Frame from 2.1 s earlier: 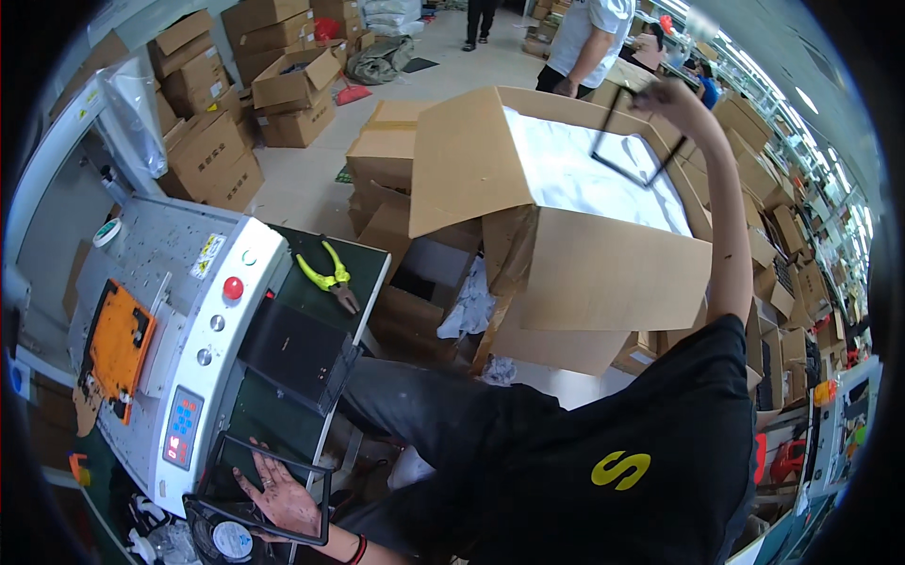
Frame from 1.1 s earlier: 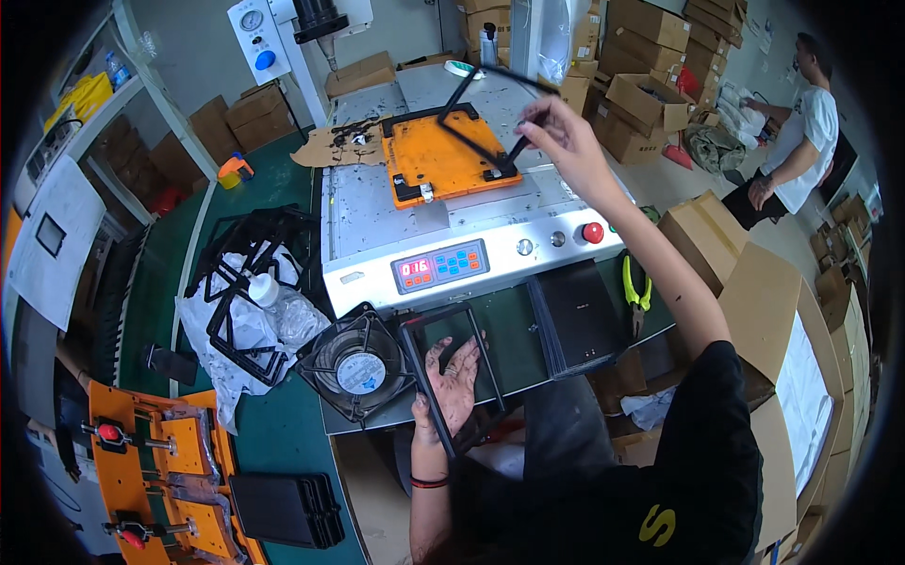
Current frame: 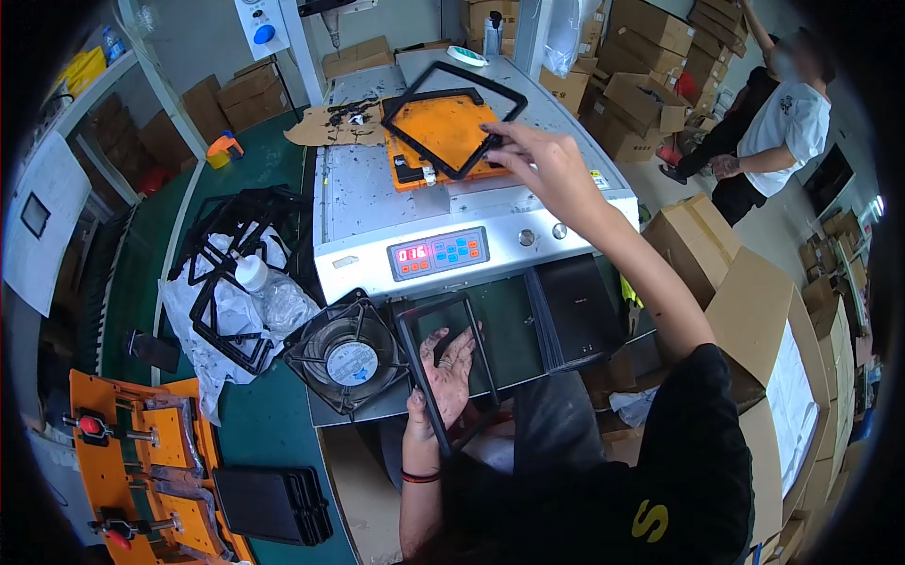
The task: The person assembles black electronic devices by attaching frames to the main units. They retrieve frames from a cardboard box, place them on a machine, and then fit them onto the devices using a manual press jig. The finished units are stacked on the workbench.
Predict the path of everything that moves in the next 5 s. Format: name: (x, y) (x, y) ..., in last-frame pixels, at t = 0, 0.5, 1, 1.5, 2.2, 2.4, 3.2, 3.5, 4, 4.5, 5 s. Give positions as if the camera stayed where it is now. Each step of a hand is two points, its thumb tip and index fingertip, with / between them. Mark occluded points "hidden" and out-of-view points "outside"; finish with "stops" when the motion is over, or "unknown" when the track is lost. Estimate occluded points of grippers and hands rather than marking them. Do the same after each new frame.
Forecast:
black rectangular plastic frame: (454, 120) (450, 137) (450, 130) (435, 111) stops
black rectangular plastic frame: hidden hidden (450, 372) (442, 374) (530, 461) (548, 473) (492, 508) (468, 500) (445, 470) (464, 489) (477, 479)
flat black panel: (581, 307) (581, 307) (581, 307) (581, 307) (581, 307) (581, 307) (581, 307) (588, 318) (466, 512) (472, 494) (479, 482)
right hand: (495, 157)/(493, 136) (480, 172)/(483, 159) (472, 156)/(476, 141) (621, 257)/(621, 225) (600, 445)/(494, 336) (625, 415)/(473, 359) (558, 366)/(588, 320) (592, 366)/(619, 305) (521, 561)/(504, 509) (518, 548)/(517, 483) (509, 540)/(507, 475)

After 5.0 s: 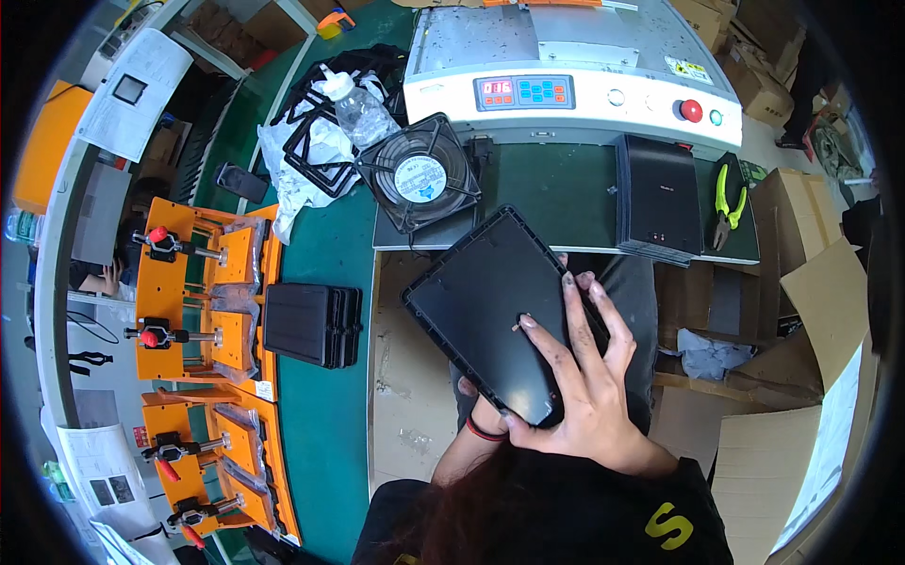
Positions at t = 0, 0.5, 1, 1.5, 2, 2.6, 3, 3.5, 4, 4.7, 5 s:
black rectangular plastic frame: (502, 316) (502, 302) (304, 324) (263, 247) (298, 243) (261, 259) (271, 265) (261, 265) hidden hidden hidden
flat black panel: (502, 318) (501, 302) (305, 324) (264, 246) (298, 243) (262, 259) (271, 265) (262, 265) hidden hidden hidden
red-handled toggle clamp lever: (157, 234) (157, 234) (157, 234) (157, 234) (144, 227) (105, 239) (125, 242) stops
left hand: (456, 387)/(542, 261) (460, 338)/(465, 298) (328, 376)/(310, 353) (280, 299)/(273, 284) (167, 197)/(127, 209) (110, 206)/(103, 228) (219, 306)/(228, 325) (221, 294)/(225, 291) (214, 306)/(216, 294) (212, 296)/(216, 284) (208, 301)/(214, 288)
right hand: (512, 412)/(535, 323) (548, 331)/(540, 319) (348, 329)/(352, 317) (307, 283)/(292, 278) (330, 275)/(328, 282) (269, 261)/(272, 272) (266, 269)/(267, 267) (252, 257)/(255, 262) (256, 261)/(263, 262) (261, 258)/(267, 257) (263, 259)/(274, 267)

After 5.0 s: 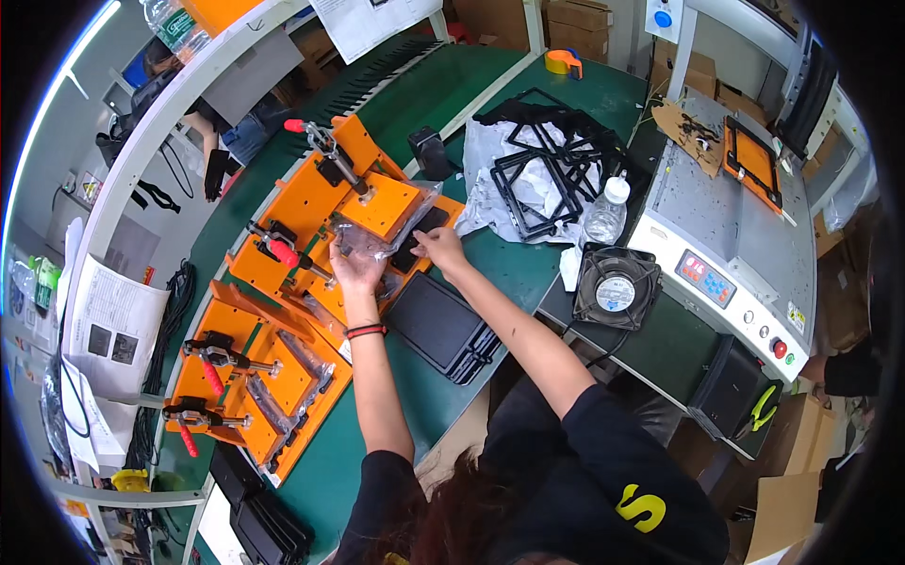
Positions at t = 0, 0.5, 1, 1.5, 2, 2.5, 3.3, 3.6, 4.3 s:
black framed panel unit: (419, 240) (418, 236) (488, 258) (514, 270) (514, 264) (468, 283) (403, 320) (401, 320) (433, 314)
red-handled toggle clamp lever: (294, 126) (294, 126) (294, 126) (294, 126) (361, 147) (358, 162) stops
left hand: (339, 232)/(353, 225) (331, 210)/(349, 196) (331, 240)/(327, 228) (220, 89)/(244, 69) (411, 133)/(399, 129) (396, 226)/(424, 233) (272, 332)/(292, 303) (273, 333)/(301, 289) (387, 271)/(387, 271)
right hand: (414, 230)/(417, 244) (413, 234)/(417, 245) (506, 285)/(508, 297) (544, 320)/(541, 322) (554, 318)/(550, 317) (507, 327)/(515, 333) (501, 333)/(498, 331) (497, 333)/(498, 327) (459, 348)/(477, 350)

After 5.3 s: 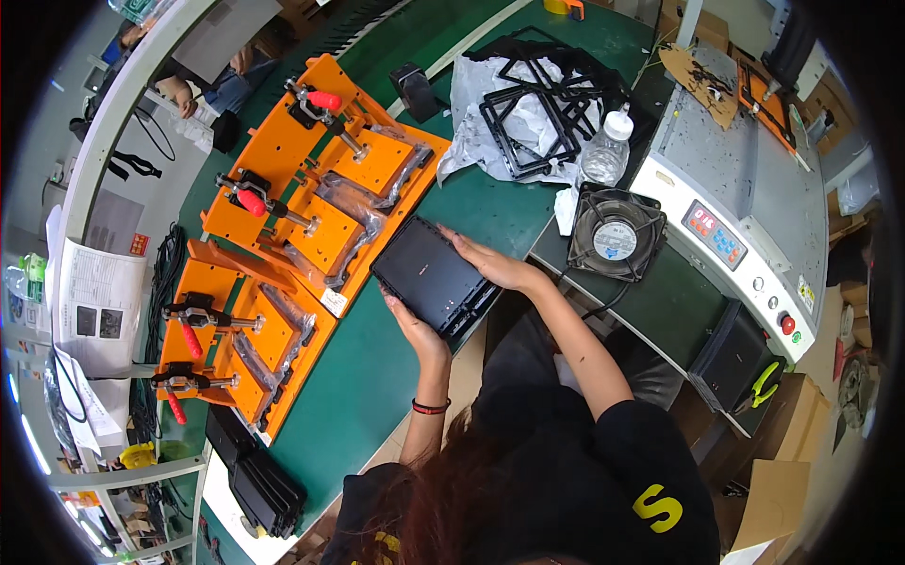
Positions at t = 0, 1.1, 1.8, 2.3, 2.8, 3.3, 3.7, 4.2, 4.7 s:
white packing sheet: hidden outside hidden (744, 512) (763, 467) (666, 468) (657, 445) (666, 452) (671, 467)

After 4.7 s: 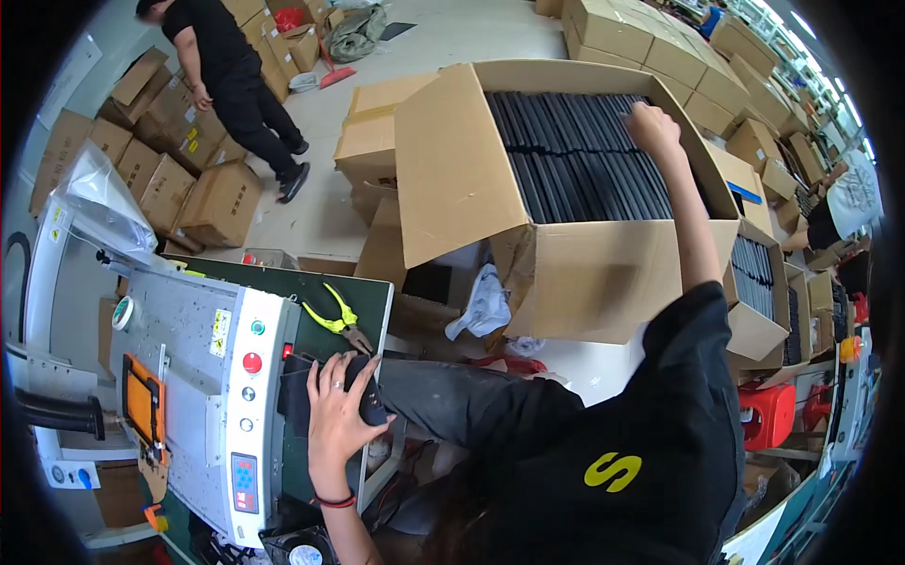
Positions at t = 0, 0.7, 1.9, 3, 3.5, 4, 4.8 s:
black rectangular plastic frame: (143, 404) (143, 404) (166, 414) outside outside outside (335, 494)
black rectangular plastic frame: hidden hidden (215, 378) (165, 468) (159, 446) (149, 437) (149, 437)
left hand: (388, 418)/(372, 360) (444, 432)/(382, 360) (163, 381)/(133, 435) outside outside outside (395, 495)/(296, 518)
right hand: (632, 119)/(633, 124) (708, 75)/(708, 48) (301, 394)/(275, 391) (199, 459)/(193, 451) (185, 436)/(184, 427) (276, 329)/(259, 308) (331, 501)/(250, 438)

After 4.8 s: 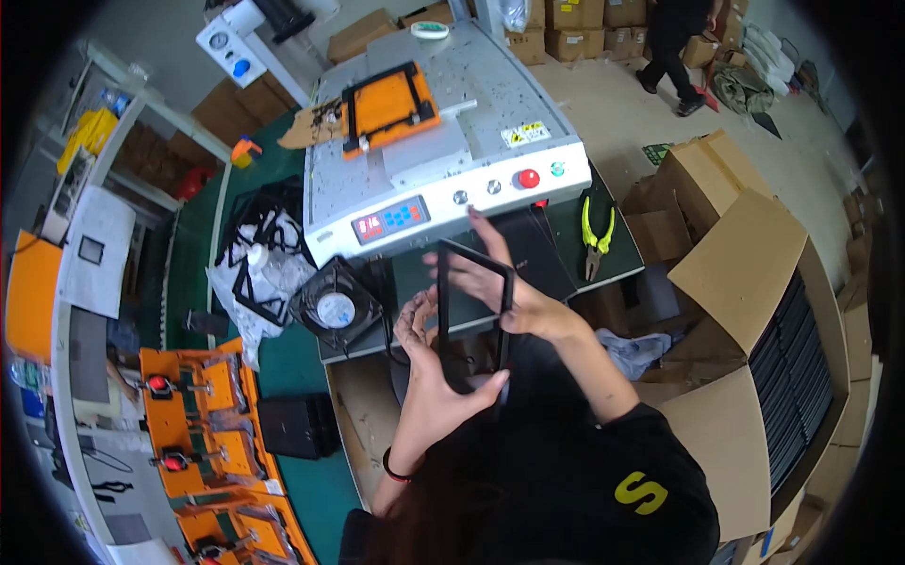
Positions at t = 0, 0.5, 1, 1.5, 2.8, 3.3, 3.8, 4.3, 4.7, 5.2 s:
black rectangular plastic frame: (474, 319) (435, 391) (398, 355) (407, 355) (435, 340) (445, 323) (422, 306) (385, 433) (316, 519) (303, 506)
flat black panel: (526, 257) (526, 257) (521, 266) (421, 327) (436, 339) (446, 323) (423, 306) (390, 428) (316, 519) (304, 505)
left hand: (505, 375)/(417, 292) (411, 406)/(463, 376) (353, 381)/(426, 314) (375, 370)/(437, 315) (382, 357)/(441, 302) (411, 341)/(392, 316) (428, 364)/(414, 331) (354, 439)/(351, 414) (290, 541)/(281, 524) (232, 558)/outside
right hand: (501, 325)/(477, 210) (449, 334)/(364, 362) (556, 309)/(534, 279) (463, 386)/(441, 373) (505, 331)/(519, 277) (497, 342)/(495, 307) (471, 344)/(474, 301) (375, 394)/(367, 386) (374, 488)/(327, 483) (348, 512)/(336, 513)

